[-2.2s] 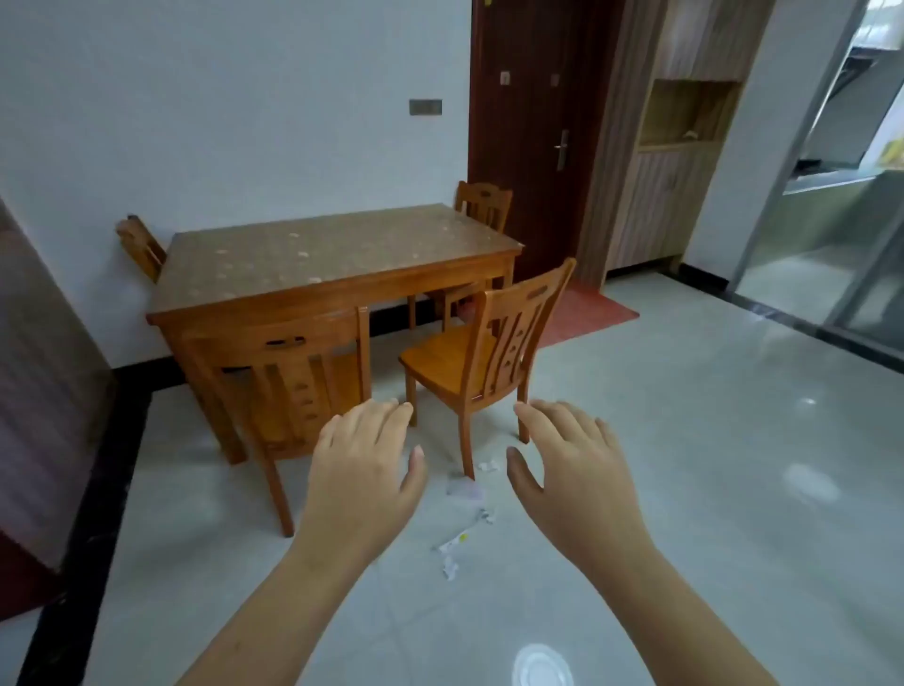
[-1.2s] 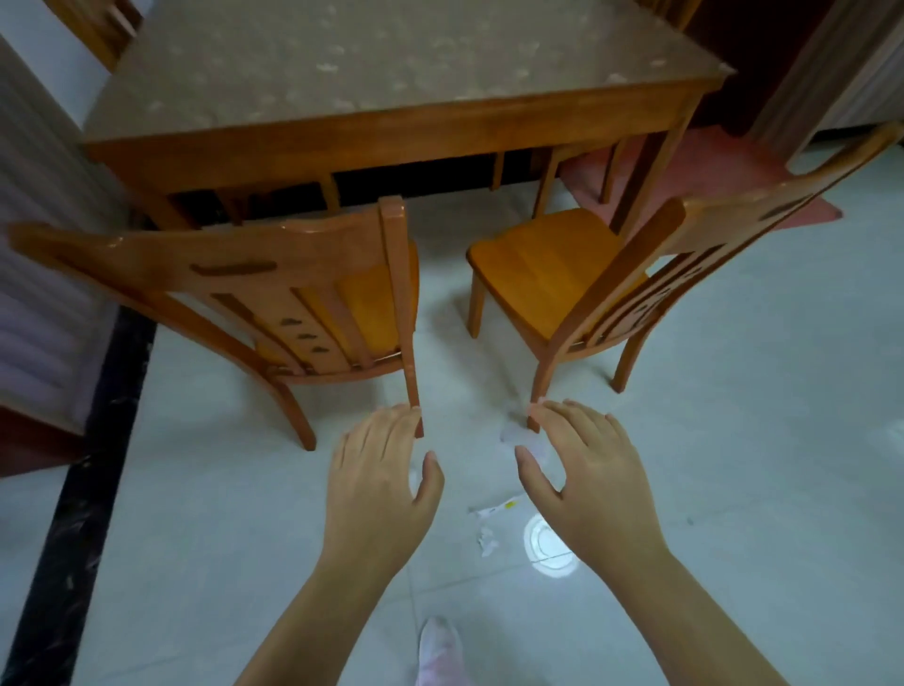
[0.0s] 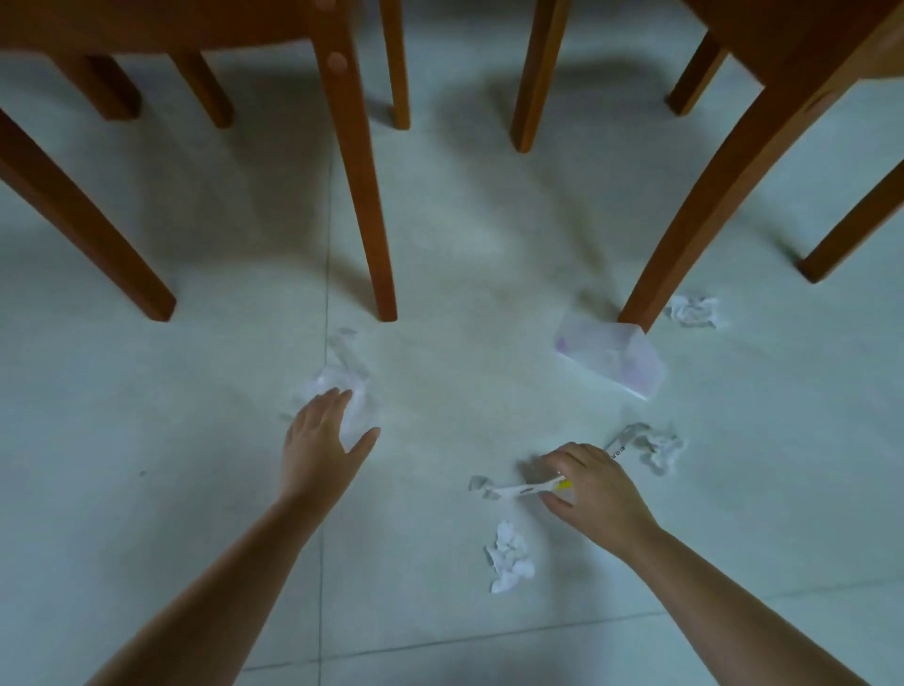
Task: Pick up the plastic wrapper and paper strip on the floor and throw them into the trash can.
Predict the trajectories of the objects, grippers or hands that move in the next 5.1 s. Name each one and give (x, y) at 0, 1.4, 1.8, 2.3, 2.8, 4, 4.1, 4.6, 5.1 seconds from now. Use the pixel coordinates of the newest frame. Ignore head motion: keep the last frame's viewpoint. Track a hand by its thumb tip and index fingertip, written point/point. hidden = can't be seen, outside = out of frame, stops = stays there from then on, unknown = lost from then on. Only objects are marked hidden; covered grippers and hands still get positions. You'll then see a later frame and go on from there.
clear crumpled plastic wrapper: (336, 385) (344, 416) (407, 428) hidden hidden hidden hidden hidden hidden
white and yellow paper strip: (561, 484) (546, 484) (560, 439) hidden hidden hidden hidden hidden hidden
left hand: (372, 436)/(344, 398) (360, 464)/(365, 459) (365, 447)/(372, 445) unknown
right hand: (546, 498)/(549, 472) (523, 473)/(527, 480) (553, 441)/(552, 448) unknown

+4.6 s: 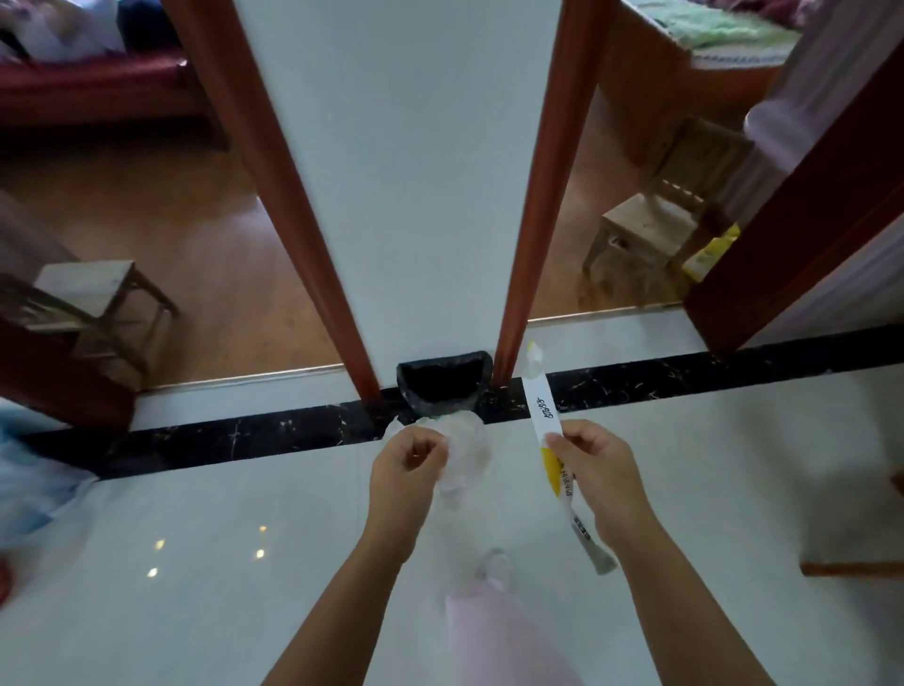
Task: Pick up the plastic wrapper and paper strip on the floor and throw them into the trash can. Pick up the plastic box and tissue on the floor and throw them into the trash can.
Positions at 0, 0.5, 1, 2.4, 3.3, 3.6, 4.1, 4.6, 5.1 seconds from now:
clear crumpled plastic wrapper: (458, 446) (419, 329) (432, 348) hidden hidden hidden hidden hidden hidden
white and yellow paper strip: (551, 446) (472, 311) (463, 334) hidden hidden hidden hidden hidden hidden
left hand: (439, 444)/(448, 450) (411, 334)/(416, 333) (423, 350)/(426, 349) (497, 271)/(500, 272) outside outside outside outside outside
right hand: (549, 437)/(543, 439) (475, 312)/(470, 313) (467, 337)/(464, 339) (546, 300)/(558, 292) outside outside unknown

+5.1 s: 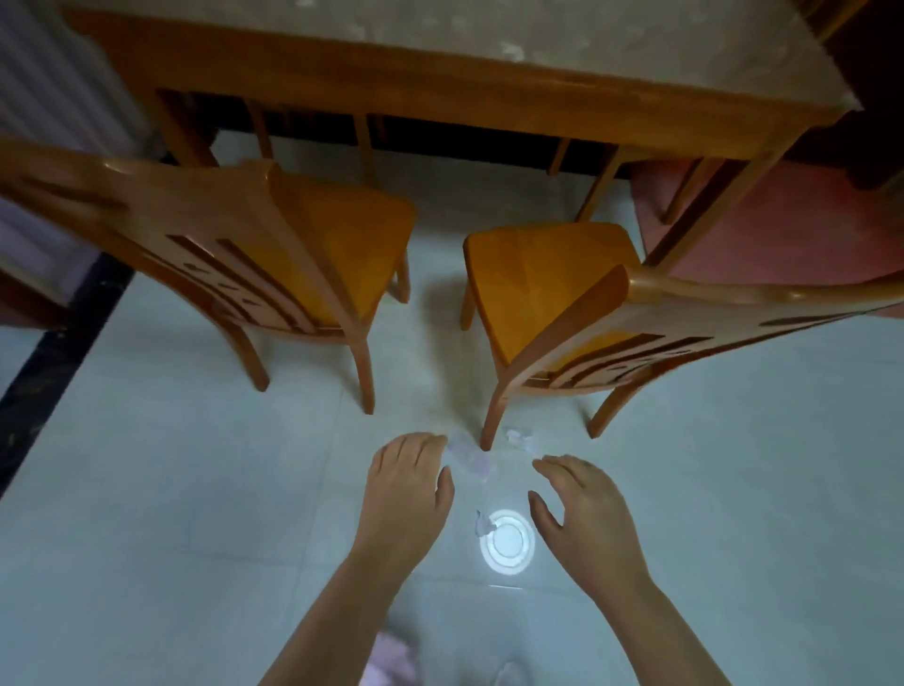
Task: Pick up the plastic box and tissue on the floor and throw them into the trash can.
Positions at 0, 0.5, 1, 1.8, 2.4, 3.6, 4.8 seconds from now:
translucent plastic box: (470, 457) (470, 457) (470, 457) (480, 463) (476, 466) (410, 463) outside
crumpled white tissue: (483, 525) (483, 525) (483, 525) (483, 523) (480, 526) (452, 462) outside
left hand: (444, 471)/(442, 453) (464, 460)/(460, 447) (465, 473)/(463, 457) (476, 464)/(476, 439) (472, 467)/(472, 441) (411, 474)/(391, 456) outside
right hand: (535, 501)/(537, 469) (496, 490)/(497, 481) (490, 505)/(490, 494) (484, 524)/(477, 510) (483, 523)/(477, 516) (457, 460)/(455, 456) outside

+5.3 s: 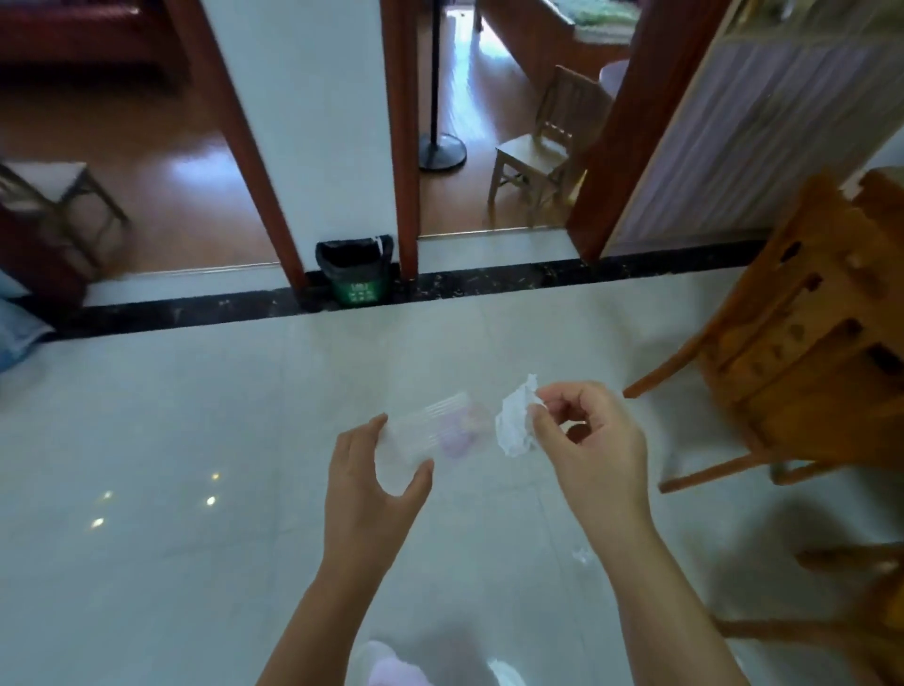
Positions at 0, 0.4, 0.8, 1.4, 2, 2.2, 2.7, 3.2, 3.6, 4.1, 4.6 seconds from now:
translucent plastic box: (431, 436) (202, 387) (160, 277) (191, 129) (261, 103) (292, 117) (333, 175) (343, 206) (337, 192) stops
crumpled white tissue: (518, 419) (286, 372) (251, 276) (260, 152) (298, 126) (315, 132) (346, 165) (352, 193) (347, 198) (339, 196) (320, 165)
left hand: (425, 463)/(386, 415) (228, 422)/(179, 384) (183, 318)/(144, 289) (199, 165)/(178, 149) (259, 131)/(251, 119) (290, 139)/(282, 132) (326, 195)/(324, 185) (342, 217)/(339, 206) (325, 209)/(326, 201) (315, 195)/(315, 188) (320, 164)/(325, 163)
right hand: (535, 410)/(534, 404) (329, 367)/(314, 359) (289, 280)/(277, 271) (288, 169)/(281, 160) (311, 141)/(311, 138) (330, 145)/(329, 144) (357, 176)/(357, 175) (363, 202)/(363, 202) (356, 206)/(356, 208) (348, 205)/(352, 207) (351, 182)/(358, 182)

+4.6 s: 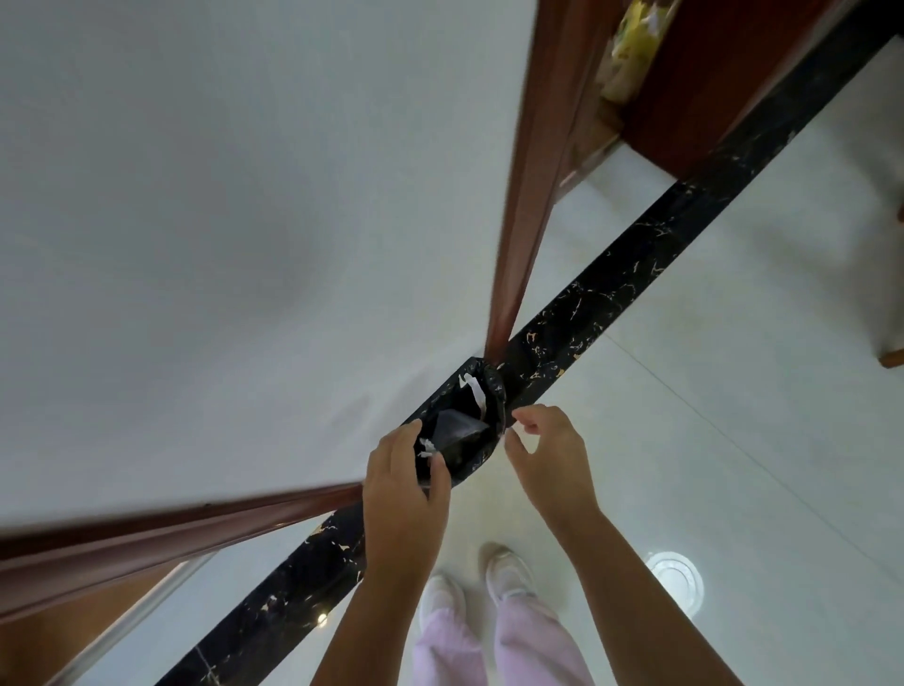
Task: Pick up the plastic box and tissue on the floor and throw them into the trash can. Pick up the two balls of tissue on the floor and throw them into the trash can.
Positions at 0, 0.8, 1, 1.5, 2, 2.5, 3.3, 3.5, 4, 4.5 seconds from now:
right hand: (511, 425)/(514, 406) outside unknown

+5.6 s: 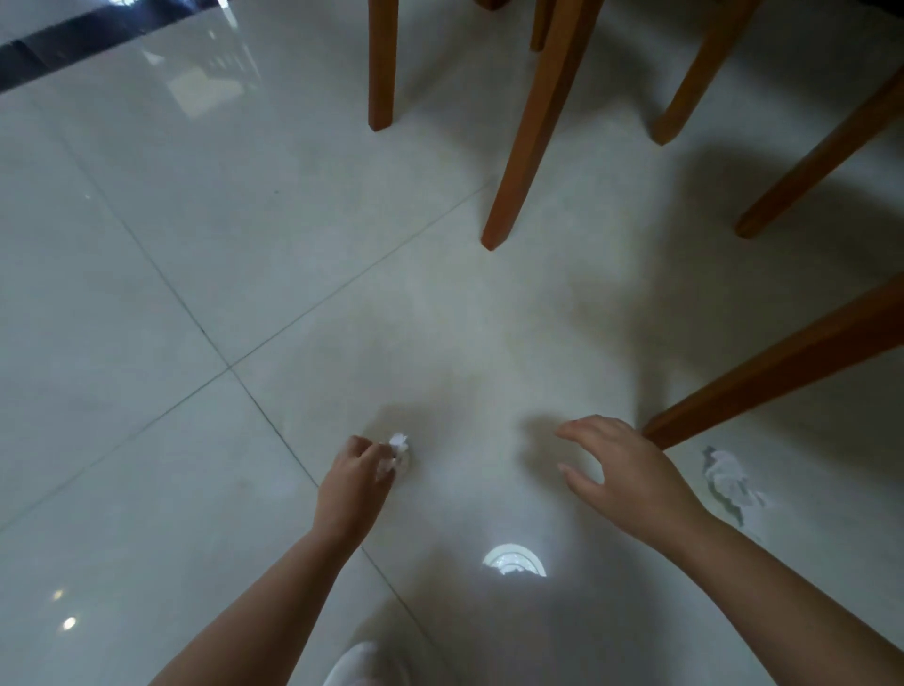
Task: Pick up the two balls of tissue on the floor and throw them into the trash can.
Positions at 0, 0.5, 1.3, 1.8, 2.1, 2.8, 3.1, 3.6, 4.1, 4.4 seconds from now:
crumpled white tissue: (395, 453) (486, 443) (571, 454) (538, 453) (503, 421) hidden hidden hidden hidden hidden
crumpled white tissue: (733, 484) (733, 484) (724, 483) (666, 491) (646, 451) hidden hidden hidden hidden hidden
left hand: (393, 472)/(392, 454) (484, 462)/(488, 449) (565, 468)/(582, 458) (536, 470)/(553, 461) (503, 440)/(515, 425) unknown
right hand: (565, 469)/(558, 435) (669, 503)/(667, 467) (721, 510)/(722, 492) (670, 503)/(658, 491) (645, 455)/(639, 454) unknown

